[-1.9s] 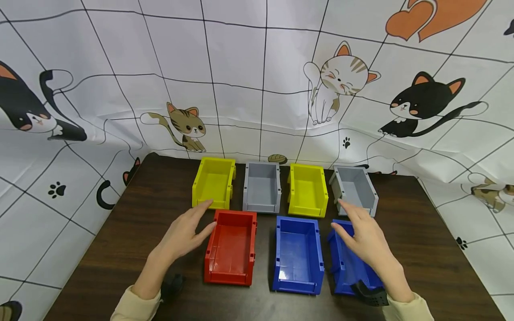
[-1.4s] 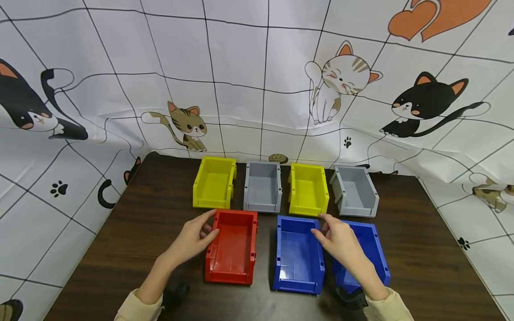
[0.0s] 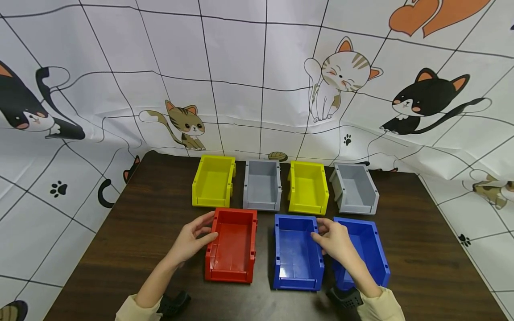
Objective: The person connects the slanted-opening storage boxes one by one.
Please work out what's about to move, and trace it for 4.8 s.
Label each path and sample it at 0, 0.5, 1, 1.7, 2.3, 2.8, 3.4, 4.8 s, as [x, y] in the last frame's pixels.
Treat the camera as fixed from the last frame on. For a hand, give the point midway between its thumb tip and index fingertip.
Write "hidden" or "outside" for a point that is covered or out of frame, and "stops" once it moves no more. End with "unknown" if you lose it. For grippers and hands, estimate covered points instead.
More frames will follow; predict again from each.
blue storage box: [299, 252] [298, 250] [288, 243] [282, 238] stops
right hand: [311, 227] [311, 225] [302, 217] [296, 213] [298, 216] stops

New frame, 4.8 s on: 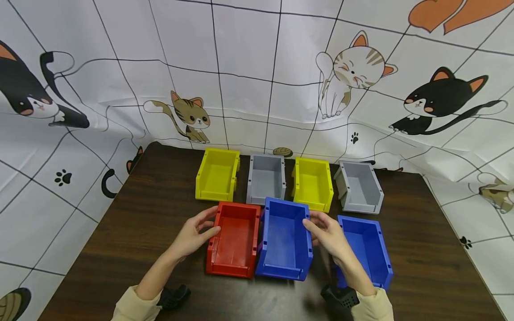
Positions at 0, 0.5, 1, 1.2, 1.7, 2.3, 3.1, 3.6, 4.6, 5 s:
right hand: [302, 216] [275, 219] unknown

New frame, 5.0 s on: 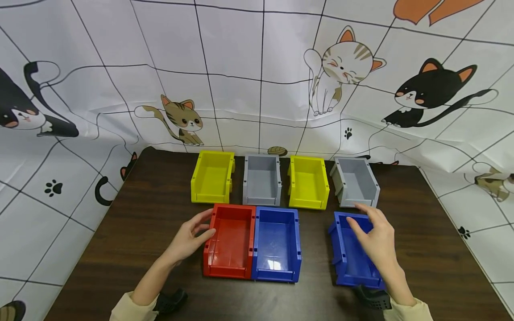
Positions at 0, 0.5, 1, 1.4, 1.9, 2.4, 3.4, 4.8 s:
blue storage box: [359, 250] [359, 250] [360, 250] [359, 250] [358, 249] [350, 243] [331, 238] [327, 241]
right hand: [349, 212] [375, 223] [372, 228] [371, 229] [371, 229] [362, 221] [345, 215] [299, 228]

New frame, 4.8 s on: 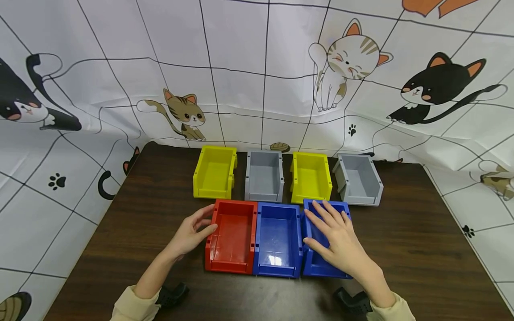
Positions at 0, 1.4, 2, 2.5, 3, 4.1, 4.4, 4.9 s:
right hand: [301, 225] [296, 230] [300, 226] [336, 199] [360, 181] [374, 170] [369, 171] [367, 172]

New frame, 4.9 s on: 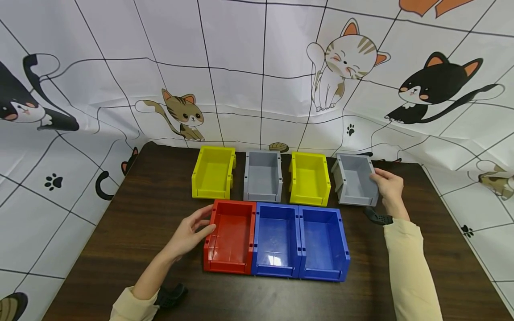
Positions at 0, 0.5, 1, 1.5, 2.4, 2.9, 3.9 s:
gray storage box: [357, 180] [358, 183] [367, 188] [377, 197] [380, 237] [377, 238] [376, 240]
right hand: [366, 172] [372, 175] [381, 180] [391, 187] [395, 221] [393, 224] [393, 225]

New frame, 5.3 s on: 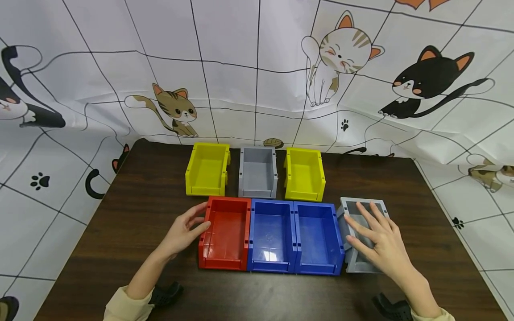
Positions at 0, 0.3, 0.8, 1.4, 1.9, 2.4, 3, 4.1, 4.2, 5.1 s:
red storage box: [226, 234] [226, 233] [226, 233] [226, 234] [226, 234] [223, 233] [209, 229] [196, 229] stops
blue storage box: [272, 235] [272, 235] [272, 235] [272, 235] [272, 235] [270, 235] [255, 233] [242, 232] stops
blue storage box: [318, 238] [318, 238] [318, 238] [318, 238] [318, 238] [317, 238] [301, 236] [287, 233] stops
gray storage box: [368, 235] [366, 236] [365, 237] [362, 240] [362, 240] [361, 241] [346, 239] [332, 234] stops
left hand: [208, 213] [208, 213] [208, 213] [207, 214] [207, 213] [204, 212] [188, 214] [175, 212] stops
right hand: [341, 226] [340, 227] [338, 227] [335, 231] [334, 231] [338, 219] [338, 175] [319, 171] stops

